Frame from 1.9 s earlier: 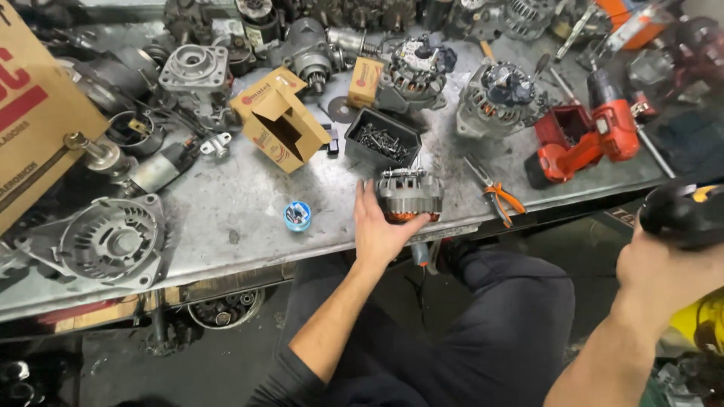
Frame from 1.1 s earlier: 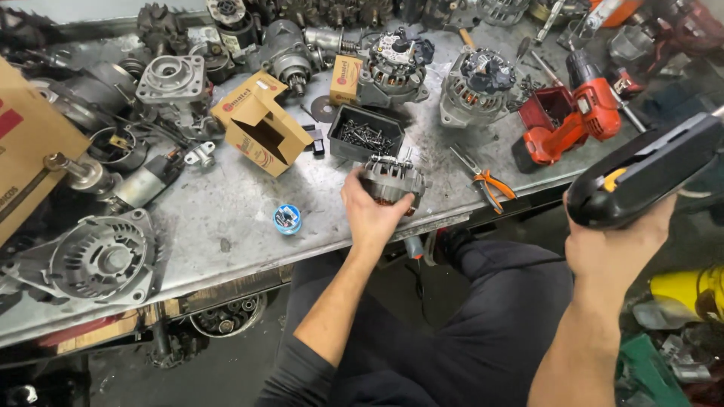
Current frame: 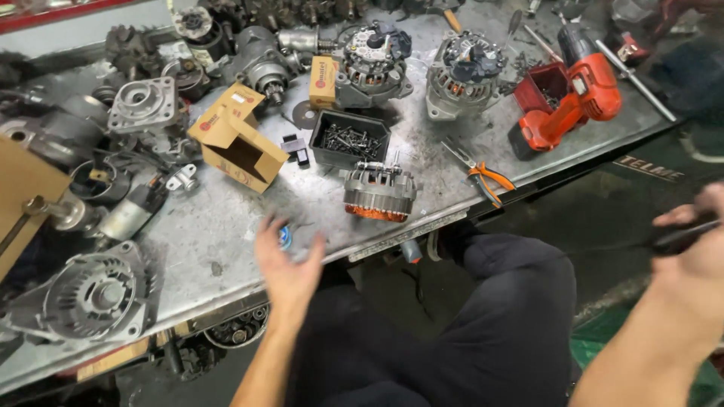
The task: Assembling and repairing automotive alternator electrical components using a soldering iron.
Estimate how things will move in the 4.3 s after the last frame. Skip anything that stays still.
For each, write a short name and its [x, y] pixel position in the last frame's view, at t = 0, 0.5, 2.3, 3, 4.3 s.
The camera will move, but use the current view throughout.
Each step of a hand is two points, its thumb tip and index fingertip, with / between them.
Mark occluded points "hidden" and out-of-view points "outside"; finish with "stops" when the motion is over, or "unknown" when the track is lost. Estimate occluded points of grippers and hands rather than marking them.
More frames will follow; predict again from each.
black soldering gun: [696, 234] outside outside outside outside
left hand: [320, 239]/[285, 222] [303, 259]/[274, 246] [281, 265]/[255, 253] [282, 268]/[255, 256] [287, 273]/[262, 261]
right hand: [696, 209]/[702, 213] outside outside outside outside

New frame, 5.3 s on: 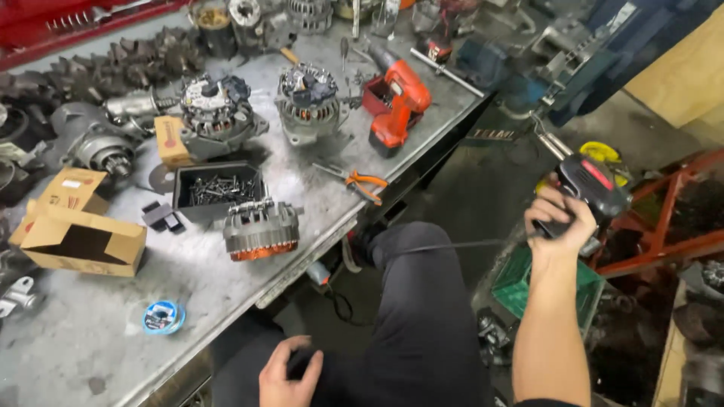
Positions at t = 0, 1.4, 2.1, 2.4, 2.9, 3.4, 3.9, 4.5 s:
black soldering gun: [586, 190] [574, 189] [609, 196] [560, 197] [407, 240] [379, 232] [359, 218] [334, 215]
blue solder wire tube: [163, 318] [163, 318] [163, 318] [163, 318] [168, 329] [158, 305] [213, 212] [222, 210]
right hand: [571, 199]/[559, 183] [525, 193]/[566, 176] [582, 189]/[574, 187] [584, 216]/[560, 204] [411, 275]/[386, 244] [380, 272]/[362, 243] [355, 256]/[348, 251] [331, 255]/[329, 249]

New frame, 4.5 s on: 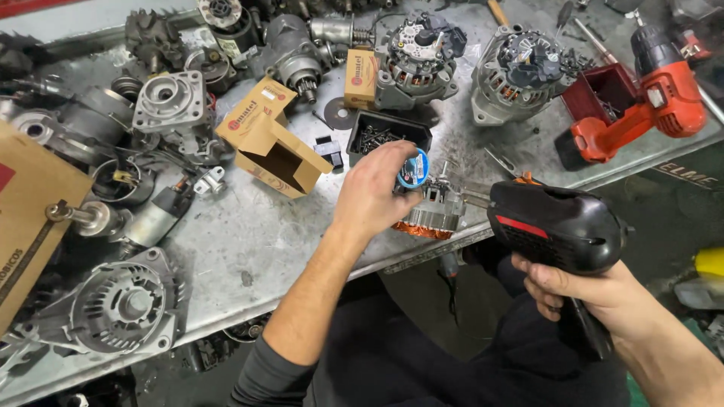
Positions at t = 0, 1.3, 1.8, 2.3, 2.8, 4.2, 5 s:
black soldering gun: [552, 230] [545, 234] [686, 220] [722, 231] [633, 245] [536, 246] [535, 246]
blue solder wire tube: [412, 168] [413, 172] [409, 172] [407, 179] [416, 179] stops
left hand: [414, 192]/[412, 151] [416, 193]/[409, 158] [415, 194]/[404, 160] [412, 201]/[401, 167] [417, 201]/[414, 166] [418, 202]/[415, 171] [418, 201]/[415, 172]
right hand: [536, 275]/[521, 260] [524, 282]/[512, 262] [600, 260]/[710, 190] [666, 244]/outside [595, 271]/outside [516, 293]/[509, 272] [514, 294]/[509, 271]

